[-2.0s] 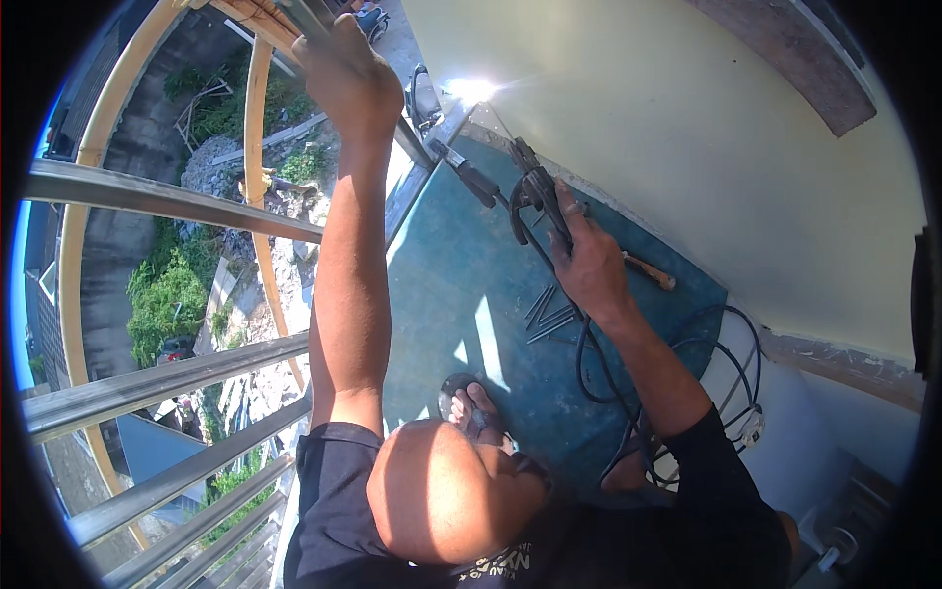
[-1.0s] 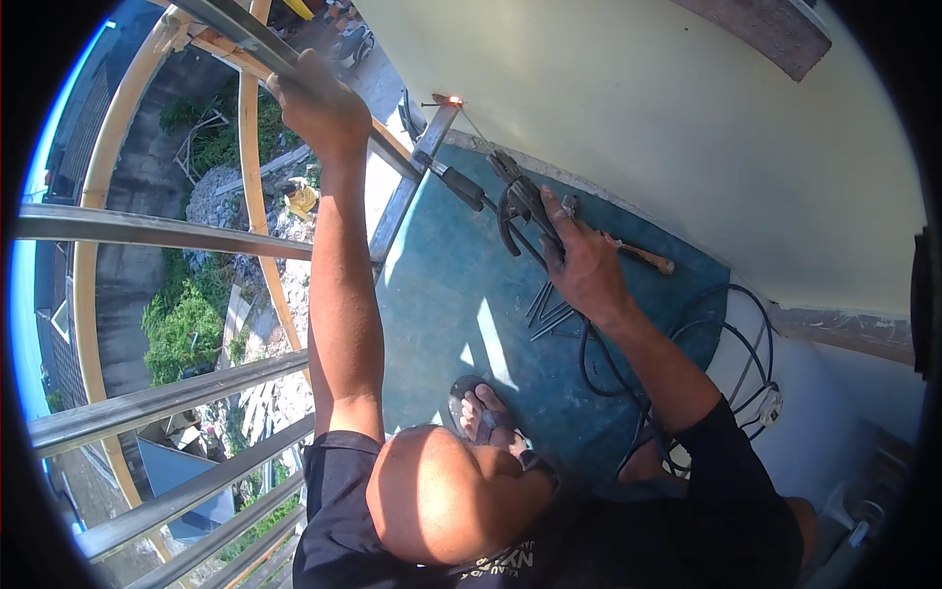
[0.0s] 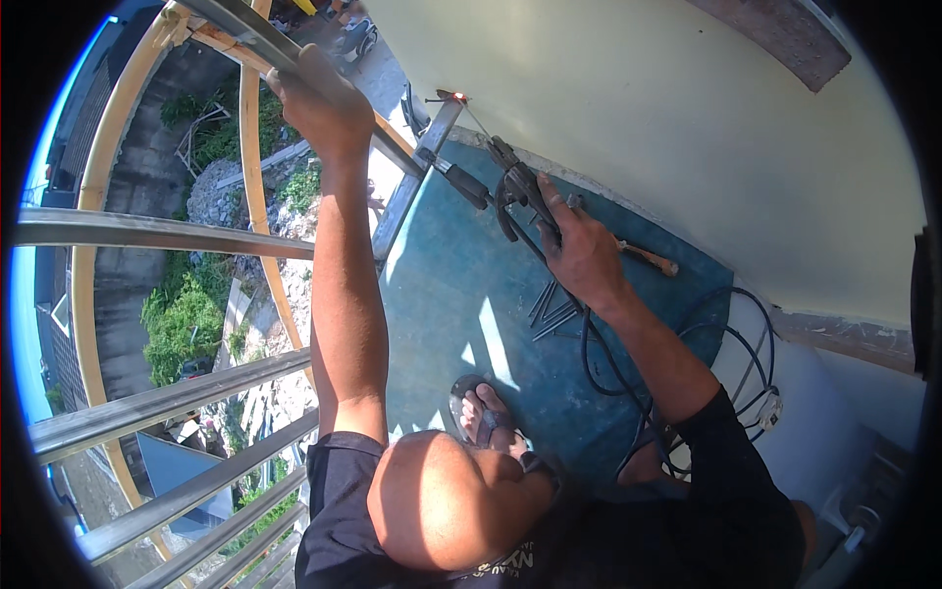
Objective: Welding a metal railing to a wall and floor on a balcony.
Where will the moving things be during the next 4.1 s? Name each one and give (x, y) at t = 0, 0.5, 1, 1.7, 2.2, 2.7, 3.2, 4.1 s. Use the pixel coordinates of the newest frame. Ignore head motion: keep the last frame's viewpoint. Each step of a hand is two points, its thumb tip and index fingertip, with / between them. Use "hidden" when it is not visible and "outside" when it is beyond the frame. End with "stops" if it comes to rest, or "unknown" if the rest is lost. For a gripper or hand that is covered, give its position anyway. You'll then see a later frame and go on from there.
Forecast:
black welding electrode holder with rod: (524, 184) (520, 183) (517, 186) (518, 179) (517, 179) (602, 198) (728, 298) (729, 371)
left hand: (318, 60)/(326, 63) (327, 69)/(330, 59) (328, 71)/(330, 59) (329, 69)/(331, 59) (329, 67)/(330, 58) (327, 76)/(332, 60) (322, 48)/(318, 59) (453, 216)/(424, 208)
right hand: (546, 230)/(546, 173) (541, 226)/(542, 171) (538, 228)/(537, 173) (539, 224)/(539, 168) (540, 224)/(540, 168) (629, 243)/(632, 198) (745, 346)/(750, 305) (730, 398)/(737, 379)

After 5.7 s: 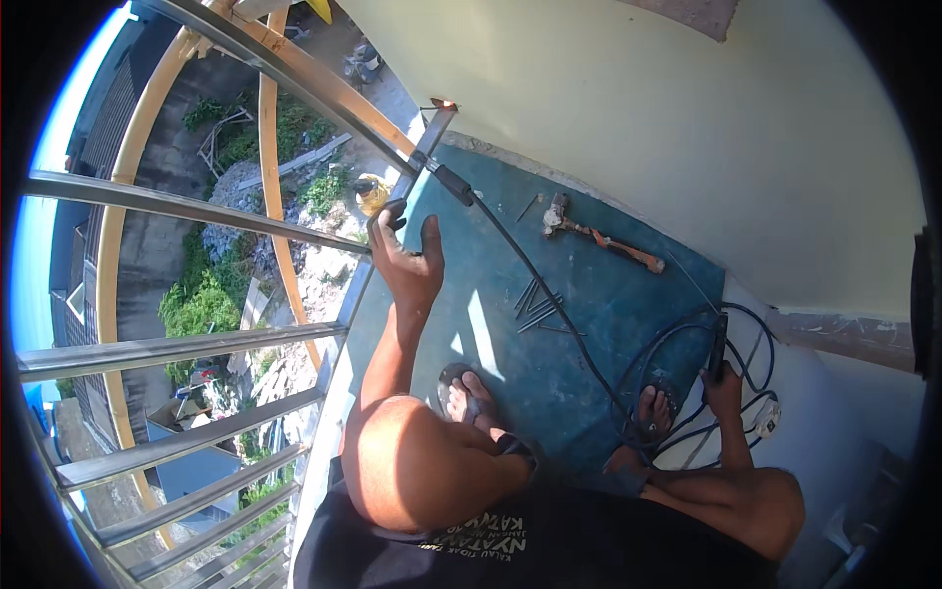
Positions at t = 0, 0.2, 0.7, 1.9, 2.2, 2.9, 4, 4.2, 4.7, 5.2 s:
black welding electrode holder with rod: (718, 348) (718, 346) (712, 356) (689, 340) stops
hammer with worn orange handle: (598, 237) (598, 237) (598, 237) (434, 61) (426, 93) (413, 104) (458, 97) (543, 163) (612, 261) (609, 261)
left hand: (442, 230)/(414, 217) (359, 90)/(298, 91) (330, 151)/(350, 153) (475, 278)/(456, 273) (475, 277)/(455, 271) (476, 279)/(455, 272) (474, 279)/(454, 273) (470, 277)/(449, 270) (321, 198)/(315, 206) (313, 205)/(331, 222)
right hand: (706, 370)/(714, 371) (705, 373)/(714, 371) (718, 384)/(726, 372) (393, 87)/(396, 80) (385, 90)/(388, 84) (397, 97)/(394, 88) (434, 98)/(442, 91) (528, 162)/(535, 156) (598, 265)/(607, 252) (600, 265)/(610, 259)

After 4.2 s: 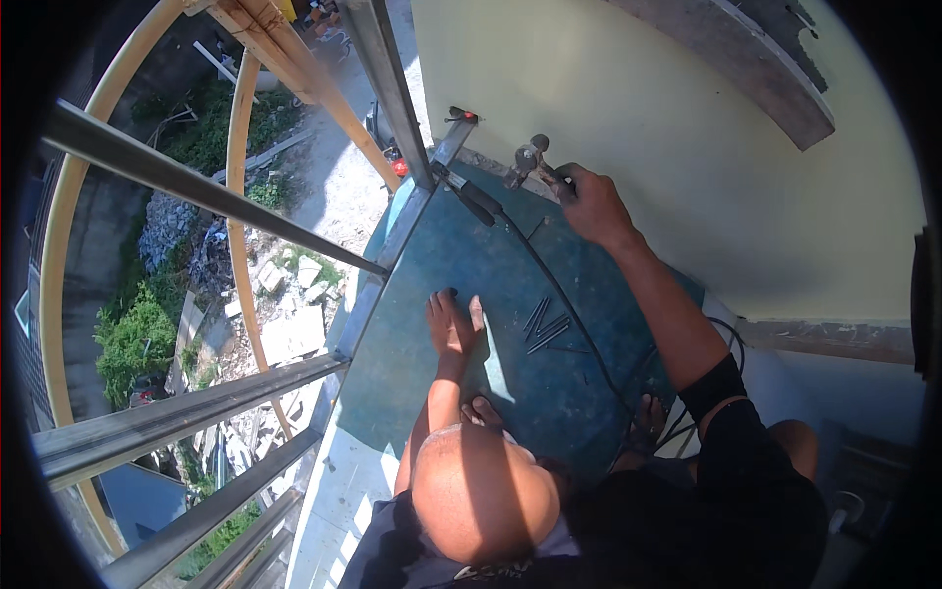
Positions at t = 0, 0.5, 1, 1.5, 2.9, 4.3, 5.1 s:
hammer with worn orange handle: (567, 188) (605, 281) (600, 281) (601, 275) (612, 284) (584, 275) (651, 283)
left hand: (473, 298)/(450, 290) (343, 204)/(329, 213) (329, 213)/(345, 235) (333, 214)/(346, 230) (470, 287)/(453, 277) (506, 326)/(508, 320) unknown
right hand: (559, 187)/(561, 181) (594, 285)/(600, 272) (593, 285)/(601, 279) (597, 265)/(603, 253) (650, 305)/(646, 292) (599, 304)/(601, 285) (666, 321)/(665, 307)

